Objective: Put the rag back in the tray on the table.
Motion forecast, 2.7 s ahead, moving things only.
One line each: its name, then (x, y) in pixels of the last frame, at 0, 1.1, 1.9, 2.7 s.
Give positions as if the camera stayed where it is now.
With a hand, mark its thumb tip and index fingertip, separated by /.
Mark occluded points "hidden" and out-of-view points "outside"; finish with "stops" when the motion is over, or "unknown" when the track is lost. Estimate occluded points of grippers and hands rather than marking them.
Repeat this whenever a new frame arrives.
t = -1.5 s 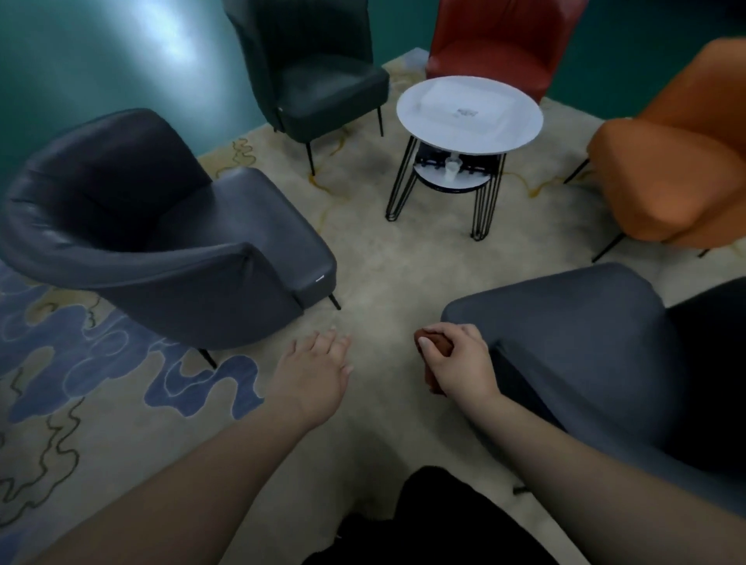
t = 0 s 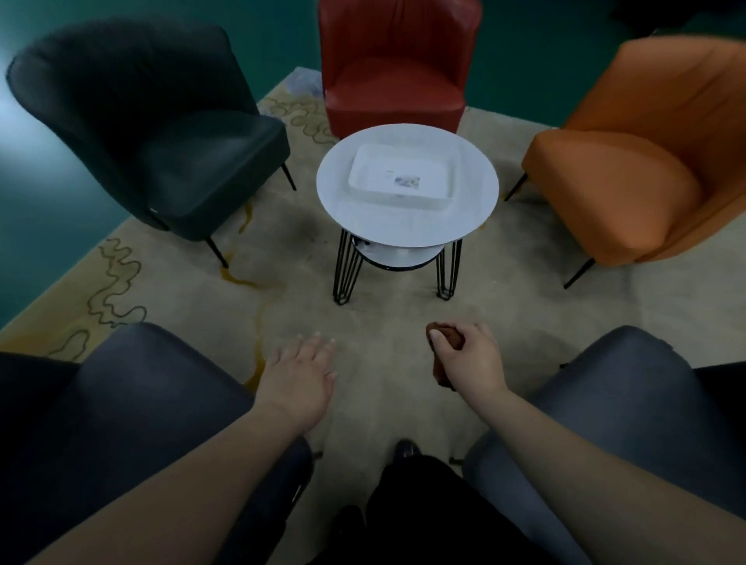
reddish-brown rag: (442, 351) (420, 175) (427, 159) (415, 162)
left hand: (334, 367)/(331, 334) (351, 182)/(352, 171) (373, 175)/(375, 160) (380, 196)/(377, 164)
right hand: (437, 329)/(439, 323) (410, 164)/(416, 164) (421, 158)/(433, 147) (412, 165)/(418, 151)

